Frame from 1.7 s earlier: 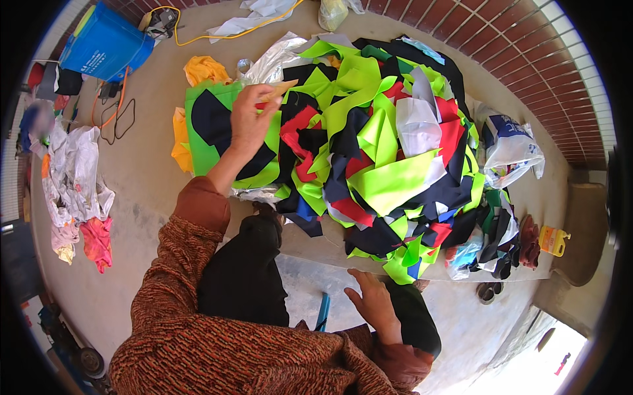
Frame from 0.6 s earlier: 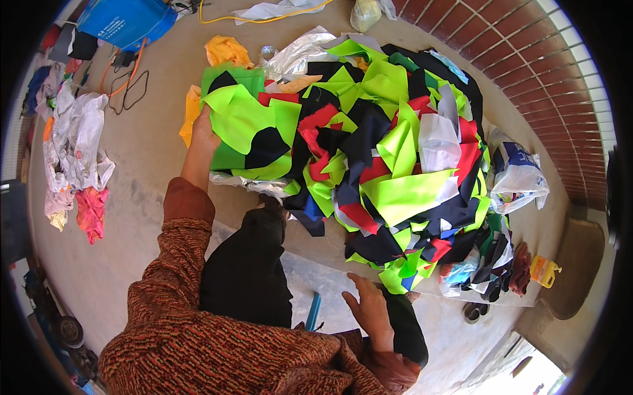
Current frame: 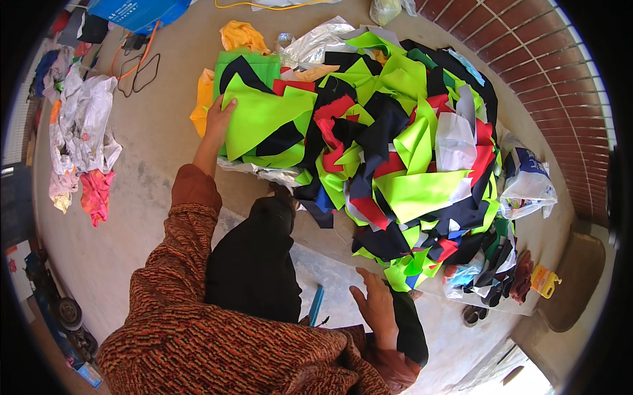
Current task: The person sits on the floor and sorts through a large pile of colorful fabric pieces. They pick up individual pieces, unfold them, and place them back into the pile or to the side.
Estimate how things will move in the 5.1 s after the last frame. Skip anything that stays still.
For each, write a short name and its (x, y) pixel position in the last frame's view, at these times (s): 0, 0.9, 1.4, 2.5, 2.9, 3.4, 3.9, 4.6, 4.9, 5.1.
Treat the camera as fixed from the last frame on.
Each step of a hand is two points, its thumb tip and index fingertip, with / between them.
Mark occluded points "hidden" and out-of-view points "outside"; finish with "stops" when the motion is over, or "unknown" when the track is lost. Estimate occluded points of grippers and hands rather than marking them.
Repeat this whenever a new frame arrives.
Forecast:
lime green fabric panel: (259, 116) (248, 142) stops
navy fabric panel: (379, 133) (362, 113) (253, 94) (242, 100) stops
red fabric square: (330, 118) (330, 118) (330, 118) (325, 125) (328, 136) (411, 180) (394, 193) (312, 145) (294, 130) (230, 102)
left hand: (236, 98)/(233, 93) (341, 114)/(342, 108) (208, 96)/(208, 92) (328, 124)/(329, 110) (350, 124)/(348, 108) (381, 179)/(392, 179) (369, 167)/(376, 170) (322, 125)/(347, 105) (292, 102)/(313, 77) (238, 74)/(240, 49)
right hand: (354, 289)/(361, 270) (354, 288)/(362, 270) (354, 287)/(361, 269) (360, 242)/(374, 212) (370, 147)/(379, 133) (470, 205)/(458, 181) (412, 227)/(420, 220) (328, 258)/(320, 248) (337, 252)/(334, 239) (341, 251)/(339, 239)

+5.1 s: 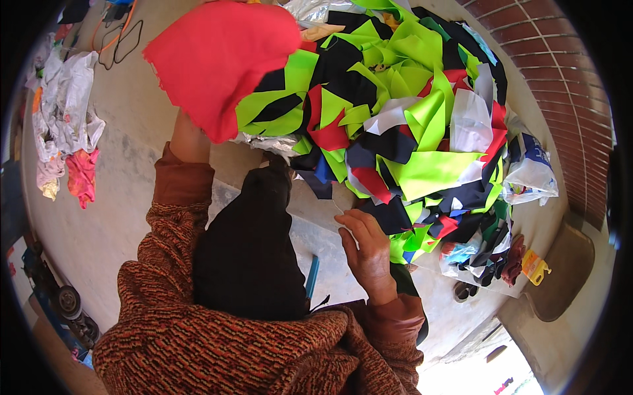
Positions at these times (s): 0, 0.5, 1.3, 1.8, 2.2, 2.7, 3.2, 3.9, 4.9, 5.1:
red fabric square: (220, 61) (232, 53) (206, 63) stops
long black fabric strip: (342, 74) (342, 74) (342, 74) (336, 91) (316, 63) (387, 171) (416, 173) (403, 157) (368, 125) (364, 124)
left hand: (231, 28)/outside (227, 40)/(226, 33) (328, 87)/(335, 64) (313, 75)/(316, 71) (269, 42)/(278, 34) (325, 194)/(328, 194) (366, 145)/(351, 142) (334, 86)/(334, 77) (353, 121)/(359, 128) (354, 125)/(358, 132)
right hand: (345, 231)/(344, 218) (339, 236)/(337, 225) (336, 238)/(334, 225) (334, 235)/(333, 222) (336, 235)/(335, 221) (378, 225)/(356, 201) (466, 226)/(459, 199) (495, 231)/(489, 214) (402, 226)/(417, 200) (379, 226)/(387, 204)

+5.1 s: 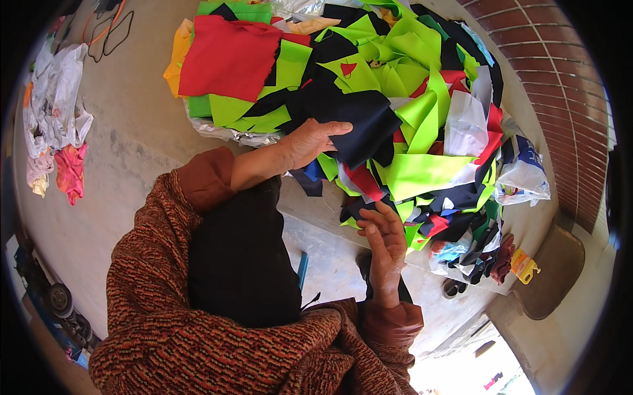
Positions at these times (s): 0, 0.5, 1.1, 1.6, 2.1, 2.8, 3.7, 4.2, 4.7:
long black fabric strip: (358, 122) (316, 59) (235, 49) stops
pointed lime green fabric scrap: hidden hidden hidden hidden hidden hidden (423, 86) (330, 47) (338, 31)
left hand: (347, 123)/(350, 131) (285, 19)/(304, 16) (218, 81)/(208, 71) (340, 75)/(321, 48) (368, 114)/(374, 108) (337, 58)/(337, 50) (397, 125)/(414, 107) (350, 79)/(339, 75) (346, 58)/(345, 60)
right hand: (370, 227)/(379, 205) (362, 226)/(365, 209) unknown

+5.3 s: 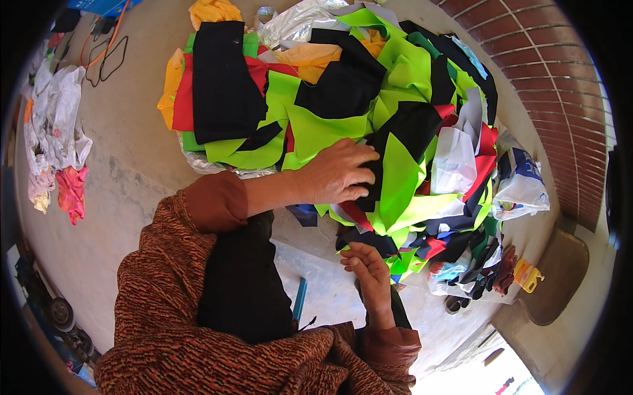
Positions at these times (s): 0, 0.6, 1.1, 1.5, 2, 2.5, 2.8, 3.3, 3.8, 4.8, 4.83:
angular black fabric piece: (408, 130) (408, 130) (389, 113) (404, 144) (397, 234) (375, 252) (367, 239) (359, 220) (349, 209) (224, 88) (224, 88)
left hand: (361, 192)/(367, 180) (402, 130)/(402, 96) (392, 58)/(386, 59) (378, 110)/(375, 113) (383, 187)/(393, 193) (374, 246)/(394, 207) (375, 209)/(386, 204) (376, 156)/(376, 165) (356, 154)/(359, 156) (306, 107)/(304, 89) (322, 104)/(318, 84)
right hand: (353, 260)/(352, 245) (352, 261)/(351, 246) (354, 263)/(354, 247) (380, 265)/(369, 227) (404, 257)/(419, 234) (408, 245)/(405, 233) (374, 256)/(382, 234) (396, 244)/(394, 229) (409, 244)/(396, 245) (388, 244)/(377, 245) (387, 244)/(376, 245)

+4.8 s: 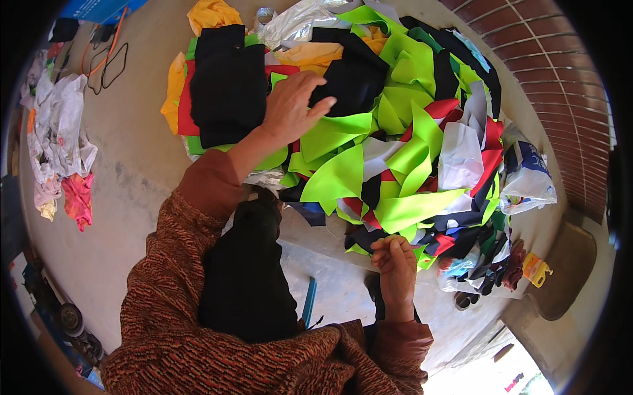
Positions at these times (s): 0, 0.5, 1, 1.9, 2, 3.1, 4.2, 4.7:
long navy fabric strip: (352, 81) (342, 65) (414, 139) (392, 176) (393, 179) (494, 243) (513, 330) (507, 291)
left hand: (327, 102)/(321, 82) (314, 63)/(315, 54) (392, 169)/(403, 152) (380, 207)/(385, 213) (380, 201)/(388, 209) (567, 215)/(539, 169) (537, 326)/(548, 304) (561, 310)/(575, 277)
right hand: (396, 241)/(385, 242) (391, 244)/(382, 245) (409, 254)/(384, 229) (376, 259)/(386, 241) (374, 262)/(384, 245) (422, 271)/(447, 261) (465, 337)/(458, 293) (484, 308)/(494, 296)

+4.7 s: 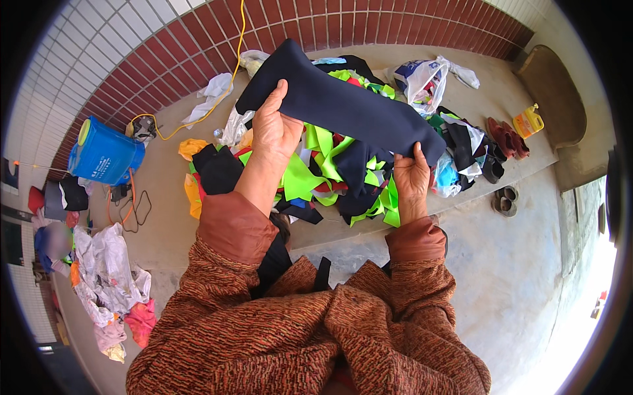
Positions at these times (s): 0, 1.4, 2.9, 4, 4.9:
long navy fabric strip: (336, 107) (365, 133) (199, 125) (216, 177) (216, 177)
navy fabric scrap: hidden (366, 155) (366, 155) (366, 155) (388, 122)
left hand: (283, 82)/(287, 74) (363, 142)/(360, 122) (187, 112)/(178, 105) (293, 128)/(299, 112) (346, 145)/(341, 135)
right hand: (419, 144)/(418, 134) (370, 153)/(388, 130) (384, 148)/(393, 134) (360, 175)/(374, 166) (393, 141)/(385, 126)

